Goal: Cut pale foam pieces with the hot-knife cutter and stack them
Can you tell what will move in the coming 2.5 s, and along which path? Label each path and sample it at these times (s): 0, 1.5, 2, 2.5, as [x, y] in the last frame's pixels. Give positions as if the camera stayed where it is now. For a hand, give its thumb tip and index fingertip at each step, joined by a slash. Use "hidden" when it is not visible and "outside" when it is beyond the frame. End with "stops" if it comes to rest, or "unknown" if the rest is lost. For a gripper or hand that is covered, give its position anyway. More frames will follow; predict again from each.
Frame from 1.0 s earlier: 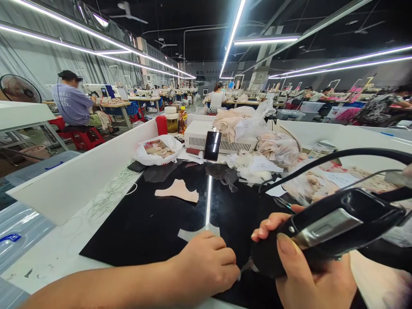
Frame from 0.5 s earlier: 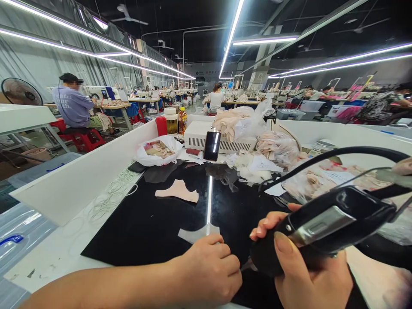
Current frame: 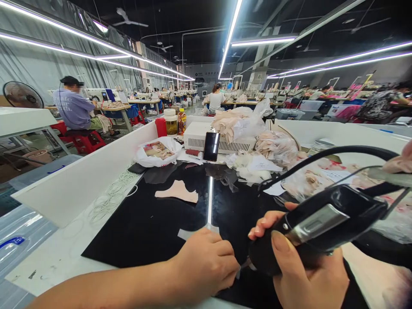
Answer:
black hot-knife cutter: [319, 227] [328, 238] [283, 219] [250, 206]
translucent grey mesh piece: [201, 233] [203, 234] [221, 252] [206, 240]
left hand: [236, 269]/[227, 272] [234, 274]/[230, 275] [215, 257]/[217, 253] [185, 244]/[187, 236]

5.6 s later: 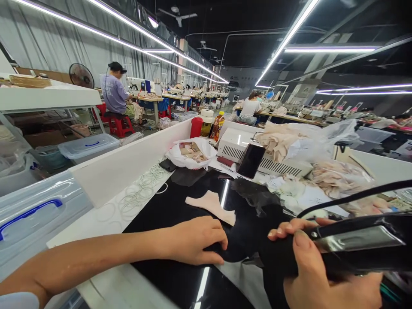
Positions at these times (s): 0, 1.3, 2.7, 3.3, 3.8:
black hot-knife cutter: hidden [324, 246] [369, 269] [354, 250] [362, 268]
translucent grey mesh piece: [246, 280] [243, 277] [232, 264] [235, 270] [235, 272]
left hand: [223, 267]/[225, 252] [215, 264]/[222, 250] [220, 240]/[222, 237] outside/[248, 261] outside/[247, 263]

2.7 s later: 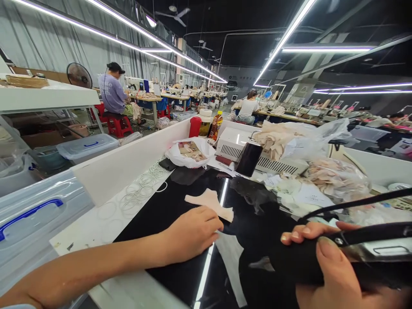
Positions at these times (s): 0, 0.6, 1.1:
black hot-knife cutter: [354, 256] [342, 239] [348, 255]
translucent grey mesh piece: [230, 257] [233, 263] [233, 266]
left hand: [218, 236]/[220, 233] outside/[245, 255] outside/[245, 257]
right hand: [308, 232]/[339, 228] [287, 220]/[310, 217] [290, 232]/[316, 228]

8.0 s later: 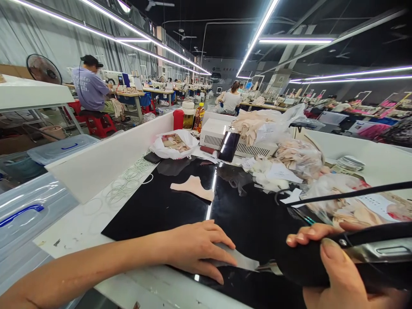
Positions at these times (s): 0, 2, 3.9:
black hot-knife cutter: [351, 257] hidden [367, 225]
translucent grey mesh piece: [237, 257] [196, 196] hidden
left hand: [226, 288]/[236, 266] [197, 195]/[196, 183] [259, 296]/[260, 292]
right hand: [312, 234]/[343, 230] [206, 196]/[207, 194] unknown

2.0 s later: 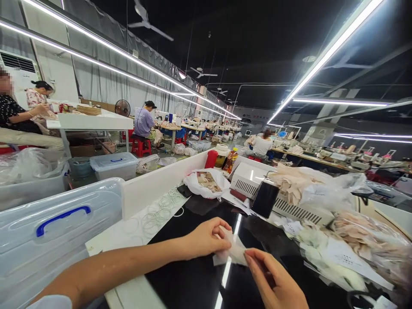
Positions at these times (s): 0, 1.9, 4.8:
translucent grey mesh piece: [232, 250] hidden outside
left hand: [232, 249]/[230, 233] outside outside

